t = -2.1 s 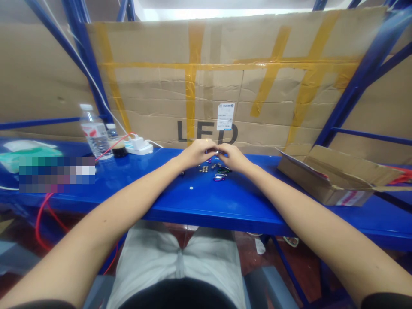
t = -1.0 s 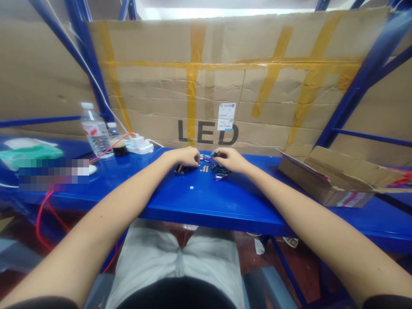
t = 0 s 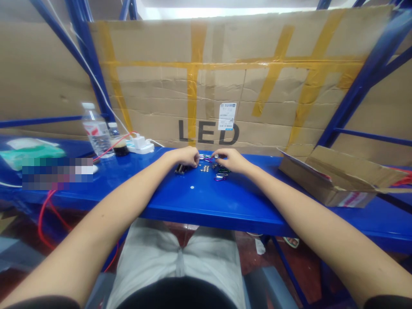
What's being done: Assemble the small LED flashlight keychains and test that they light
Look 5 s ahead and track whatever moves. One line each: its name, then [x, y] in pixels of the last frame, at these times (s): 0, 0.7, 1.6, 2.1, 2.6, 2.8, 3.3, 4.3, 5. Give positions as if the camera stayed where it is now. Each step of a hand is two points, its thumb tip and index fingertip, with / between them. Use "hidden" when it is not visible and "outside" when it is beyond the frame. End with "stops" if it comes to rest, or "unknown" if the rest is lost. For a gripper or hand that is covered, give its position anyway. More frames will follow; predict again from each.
green mini LED flashlight: [216, 156] [217, 153] [216, 155] [216, 155] [216, 155] [216, 155] [216, 155] [217, 153] [207, 147]
left hand: [194, 166]/[196, 166] [215, 155]/[218, 155] [196, 165]/[198, 166] [194, 164]/[197, 166] [192, 163]/[198, 165] [192, 163]/[198, 164] [192, 163]/[195, 165] [215, 154]/[219, 151] [209, 142]/[209, 142]

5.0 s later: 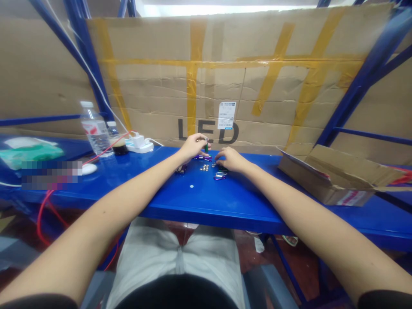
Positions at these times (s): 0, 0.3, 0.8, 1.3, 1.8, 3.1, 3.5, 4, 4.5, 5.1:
green mini LED flashlight: [206, 146] [207, 143] [213, 146] [215, 149] [216, 153] [219, 153] [217, 154] [220, 154] [216, 151] [216, 152]
left hand: [208, 141]/[208, 141] [210, 144]/[211, 144] [214, 151]/[216, 150] [213, 146]/[211, 153] [217, 154]/[217, 154] [217, 153]/[219, 154] stops
right hand: [218, 162]/[214, 163] [219, 155]/[216, 157] [220, 146]/[219, 148] [219, 149]/[219, 154] [218, 154]/[224, 159] [220, 156]/[227, 158] [220, 156]/[225, 159] [221, 156]/[226, 160] [223, 153]/[228, 156] [223, 154]/[228, 156]

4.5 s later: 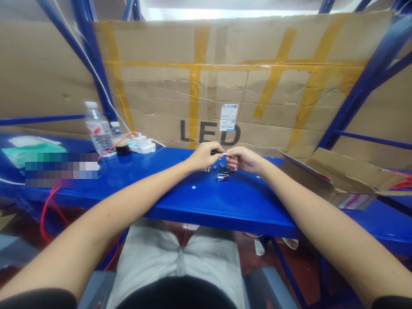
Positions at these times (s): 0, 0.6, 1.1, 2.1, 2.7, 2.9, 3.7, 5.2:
green mini LED flashlight: [218, 153] [218, 153] [211, 148] [209, 143] [211, 147] [215, 147] [216, 152] [216, 153]
left hand: [222, 155]/[224, 155] [222, 155]/[223, 156] [212, 148]/[217, 147] [212, 145]/[214, 143] [216, 149]/[215, 149] [218, 150]/[217, 150] [217, 152]/[217, 155] [218, 154]/[218, 155]
right hand: [225, 154]/[230, 158] [225, 156]/[230, 158] [222, 166]/[226, 167] [218, 166]/[216, 167] [224, 144]/[225, 146] [222, 146]/[222, 148] [219, 153]/[224, 158] [221, 156]/[225, 157]

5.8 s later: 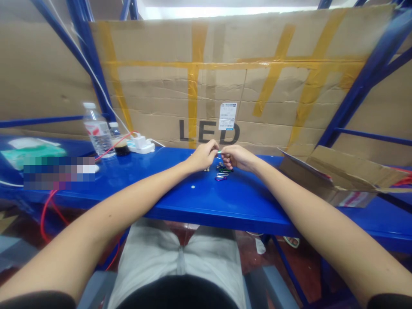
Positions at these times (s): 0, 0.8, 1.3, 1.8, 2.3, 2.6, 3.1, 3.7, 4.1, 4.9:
green mini LED flashlight: [218, 152] [217, 152] [216, 152] [217, 151] [218, 151] [218, 151] [219, 151] [219, 152] [218, 151] [207, 147]
left hand: [216, 150]/[219, 151] [217, 154]/[220, 151] [217, 153]/[219, 153] [219, 153]/[219, 154] [219, 153]/[218, 154] [217, 153]/[218, 155] [218, 153]/[219, 154] [217, 153]/[219, 155] [218, 152]/[218, 153] [212, 148]/[211, 145]
right hand: [220, 155]/[225, 155] [220, 153]/[225, 155] [219, 154]/[224, 155] [220, 153]/[226, 154] [220, 153]/[226, 153] [220, 152]/[227, 152] [221, 153]/[228, 154] [221, 152]/[227, 154] [221, 152]/[226, 154] [228, 173]/[224, 171]

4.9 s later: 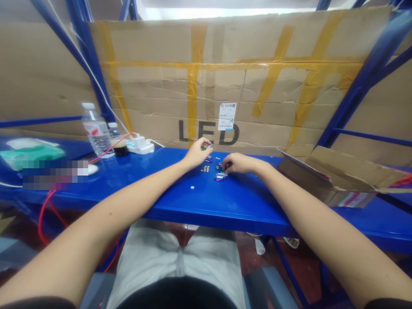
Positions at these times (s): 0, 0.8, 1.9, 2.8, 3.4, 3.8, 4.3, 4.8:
green mini LED flashlight: [206, 148] [207, 148] [214, 153] stops
metal keychain clasp: [223, 168] [223, 167] [222, 158] [221, 162] [221, 161] [221, 161] [220, 161] [223, 157]
left hand: [212, 148]/[211, 146] [211, 150]/[211, 147] [217, 155]/[219, 156] [217, 154]/[219, 156] [216, 156]/[220, 156] [216, 155]/[219, 155] [214, 156]/[217, 155] [212, 153]/[216, 152]
right hand: [227, 173]/[224, 171] [228, 173]/[224, 175] [218, 156]/[223, 155] [219, 158]/[224, 156] [221, 156]/[222, 156] [221, 156]/[222, 156] [220, 155]/[223, 154] [222, 151]/[224, 152]

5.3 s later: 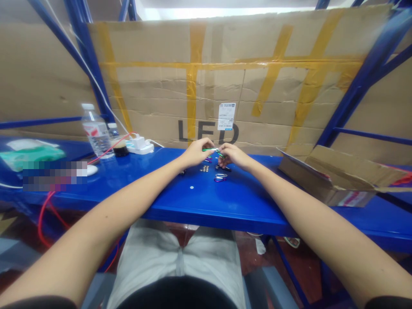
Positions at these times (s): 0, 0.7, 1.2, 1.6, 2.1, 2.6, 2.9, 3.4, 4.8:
green mini LED flashlight: [212, 149] [212, 150] [211, 151] [206, 158] stops
metal keychain clasp: [223, 160] [219, 162] [217, 163] [215, 169] [217, 170] [219, 169] [219, 168] stops
left hand: [214, 151]/[214, 149] [220, 149]/[214, 145] [199, 123]/[216, 139] [197, 123]/[218, 140] [195, 121]/[217, 137] [195, 120]/[219, 133] [195, 121]/[217, 128] [193, 121]/[215, 126] [195, 123]/[217, 131]
right hand: [219, 152]/[220, 151] [212, 156]/[211, 158] [210, 159]/[212, 159] [207, 165]/[209, 166] [209, 164]/[210, 167] [210, 164]/[213, 167] [211, 162]/[213, 165] [212, 162]/[215, 165] [212, 159]/[213, 163]

